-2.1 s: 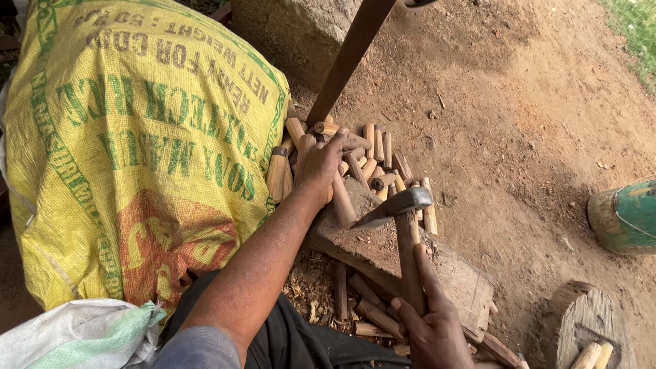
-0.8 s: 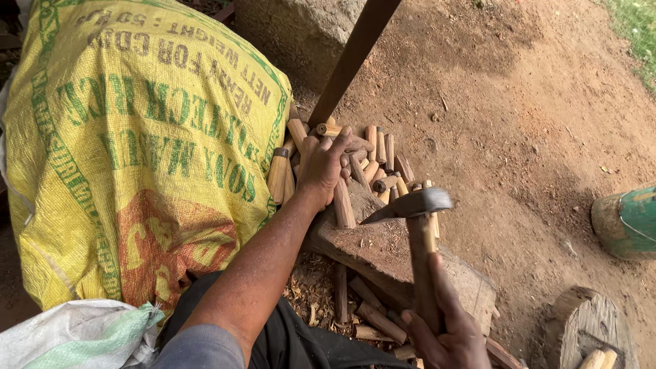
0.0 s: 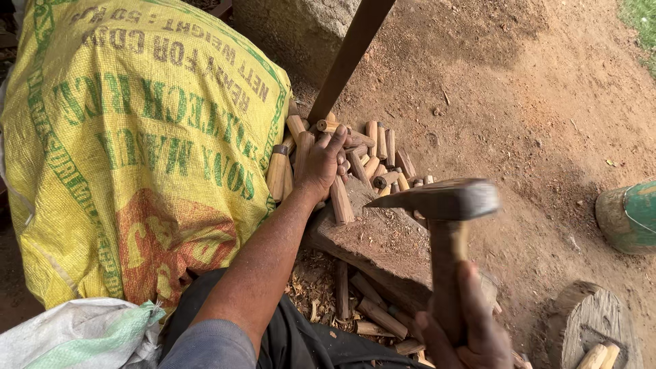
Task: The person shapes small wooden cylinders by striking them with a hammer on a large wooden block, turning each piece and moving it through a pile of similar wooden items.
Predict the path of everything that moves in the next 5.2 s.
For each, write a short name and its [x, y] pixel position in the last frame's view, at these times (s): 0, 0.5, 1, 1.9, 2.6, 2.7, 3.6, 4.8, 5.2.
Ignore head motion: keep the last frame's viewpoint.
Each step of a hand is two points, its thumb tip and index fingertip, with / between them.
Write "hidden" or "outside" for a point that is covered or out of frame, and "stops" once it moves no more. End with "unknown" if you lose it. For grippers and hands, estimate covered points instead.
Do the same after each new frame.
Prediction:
hammer with wooden handle: [448, 251] [458, 295] [458, 350] [486, 319] [455, 293] [437, 277] [519, 269] [597, 274] [472, 249]
light brown wooden cylinder: [339, 197] [342, 221] [288, 227] [278, 149] stops
dark brown wooden cylinder: hidden hidden hidden hidden [357, 194] [333, 184] [334, 195] [334, 193] [329, 188]
left hand: [342, 128]/[348, 144] [353, 229]/[336, 202] [295, 249]/[280, 234] [357, 310]/[361, 303] [350, 183]/[359, 177] [342, 154]/[347, 164] [347, 170]/[340, 170] [350, 172]/[342, 163] [338, 167]/[342, 164]
right hand: [425, 314]/[468, 267] [434, 317]/[472, 285] [445, 349]/[484, 319] [462, 354]/[509, 307] [435, 344]/[467, 285] [419, 336]/[448, 273] [475, 358]/[540, 318] [451, 340]/[505, 294] [445, 329]/[502, 283]

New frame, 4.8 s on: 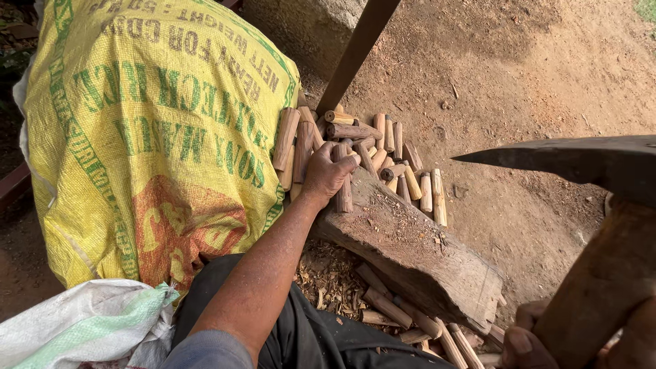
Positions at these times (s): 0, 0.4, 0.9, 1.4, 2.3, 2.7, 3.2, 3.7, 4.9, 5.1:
hammer with wooden handle: [610, 256] [480, 232] [409, 235] [420, 223] [393, 239] [466, 245] [581, 257] [592, 253] [397, 239] [475, 235]
left hand: [358, 159]/[350, 151] [346, 154]/[350, 152] [351, 158]/[349, 152] [349, 158]/[347, 155] [357, 164]/[345, 149] [354, 163]/[348, 157] [354, 157]/[348, 155] [354, 159]/[348, 152] [359, 167]/[351, 154] [357, 163]/[344, 144]
right hand: [458, 323]/[514, 277] [452, 311]/[511, 264] [408, 311]/[431, 257] [411, 300]/[442, 242] [396, 298]/[426, 237] [438, 310]/[494, 263] [467, 309]/[528, 263] [458, 320]/[529, 274] [399, 303]/[430, 245] [443, 310]/[497, 255]

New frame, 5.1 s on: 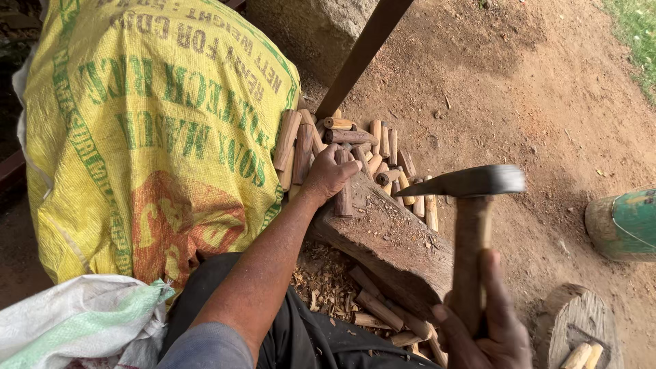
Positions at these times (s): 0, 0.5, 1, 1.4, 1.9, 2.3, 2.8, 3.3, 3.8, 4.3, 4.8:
hammer with wooden handle: [472, 238] [458, 236] [425, 245] [384, 244] [388, 243] [441, 288] [487, 343] [443, 297] [450, 303] [437, 301] [423, 269]
dark brown wooden cylinder: [342, 184] [343, 184] [344, 187] [339, 182] [339, 182] [319, 131] [325, 145] [331, 158] stops
brown wooden cylinder: hidden hidden hidden hidden hidden hidden hidden hidden [406, 307] [413, 320] [374, 292]
left hand: [355, 167]/[342, 147] [364, 169]/[345, 156] [355, 163]/[351, 156] [349, 160]/[346, 158] [350, 163]/[347, 159] [331, 139]/[324, 110] [381, 271]/[378, 233] [361, 254]/[353, 238] [388, 304]/[397, 295] [402, 329]/[413, 310] [373, 304]/[364, 281]
right hand: [439, 311]/[492, 257] [432, 308]/[472, 246] [407, 311]/[439, 251] [384, 300]/[409, 240] [377, 302]/[403, 245] [429, 321]/[456, 297] [433, 323]/[445, 305] [443, 313]/[437, 292] [454, 313]/[441, 288] [450, 305]/[432, 285] [430, 286]/[410, 279]

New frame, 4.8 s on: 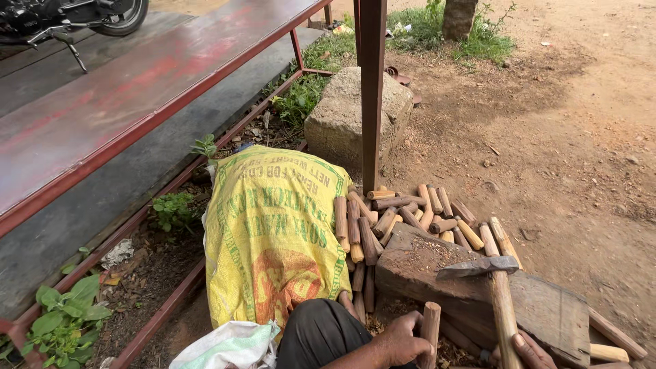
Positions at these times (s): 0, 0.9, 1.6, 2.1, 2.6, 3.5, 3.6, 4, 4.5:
hammer with wooden handle: [503, 313] [503, 338] [499, 340] [500, 341] [497, 339] [503, 337] [504, 337] [505, 337] [510, 330]
brown wooden cylinder: [429, 333] hidden hidden [404, 320] stops
brown wooden cylinder: hidden hidden [435, 334] [425, 324] [418, 330] stops
pale tan wooden cylinder: hidden hidden hidden hidden hidden [444, 350] [445, 343] [433, 332] [420, 315]
left hand: [432, 347]/[427, 329] [442, 349]/[458, 333] [448, 360]/[447, 336] [428, 328]/[426, 305] [452, 368]/[456, 360] [442, 357]/[446, 343] [446, 348]/[444, 333] [415, 304]/[413, 316] [400, 283]/[408, 293]

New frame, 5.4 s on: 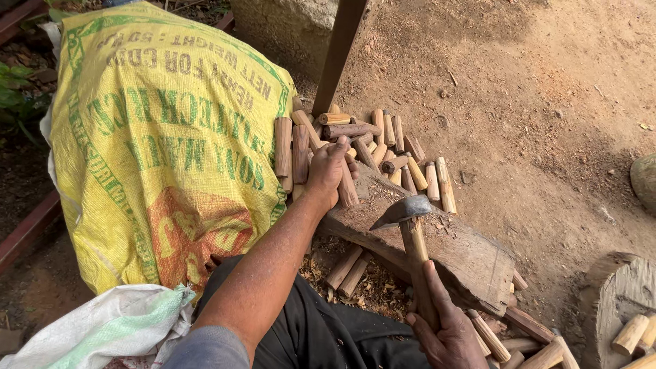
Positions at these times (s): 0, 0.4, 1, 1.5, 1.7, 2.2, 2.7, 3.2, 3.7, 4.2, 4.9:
hammer with wooden handle: [416, 254] [467, 226] [540, 229] [525, 228] [423, 225] [537, 228] [550, 237] [465, 250] [460, 261] [489, 257] [568, 289]
pale tan wooden cylinder: [344, 181] [345, 185] [346, 184] [346, 184] [346, 186] [347, 181] [344, 182] [348, 186] [351, 205] [394, 199] [390, 201]
left hand: [346, 136]/[346, 152] [357, 153]/[346, 148] [354, 156]/[343, 148] [352, 160]/[344, 154] [353, 160]/[343, 151] [362, 157]/[342, 145] [351, 156]/[339, 149] [351, 160]/[352, 148] [361, 180]/[359, 176] [403, 174]/[396, 162] [396, 180]/[392, 162]
right hand: [409, 315]/[427, 261] [450, 309]/[491, 258] [441, 302]/[487, 250] [462, 309]/[524, 255] [411, 298]/[433, 246] [454, 297]/[518, 248] [455, 299]/[514, 250] [400, 254]/[425, 204] [410, 238]/[435, 186] [466, 318]/[504, 267] [466, 328]/[513, 280]

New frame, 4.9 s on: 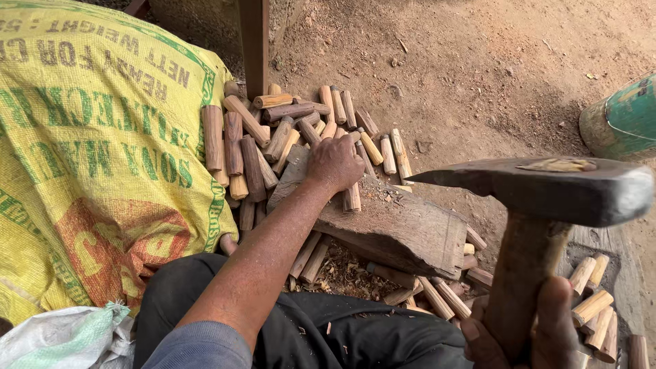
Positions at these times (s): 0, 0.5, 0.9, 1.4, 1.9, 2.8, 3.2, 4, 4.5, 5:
hammer with wooden handle: [525, 261] [501, 255] [471, 235] [451, 234] [414, 247] [393, 243] [434, 244] [456, 248] [418, 257] [415, 249]
left hand: [354, 162]/[349, 144] [354, 166]/[347, 153] [352, 165]/[346, 148] [344, 159]/[345, 149] [344, 162]/[346, 151] [358, 154]/[361, 147] [357, 154]/[356, 148] [358, 155]/[363, 147] [346, 162]/[336, 147] [357, 158]/[350, 151]
right hand: [430, 312]/[471, 258] [458, 310]/[527, 268] [444, 305]/[489, 250] [432, 307]/[470, 255] [402, 302]/[427, 250] [391, 303]/[407, 246] [418, 304]/[451, 253] [432, 312]/[475, 263] [406, 305]/[430, 255] [408, 307]/[425, 246]

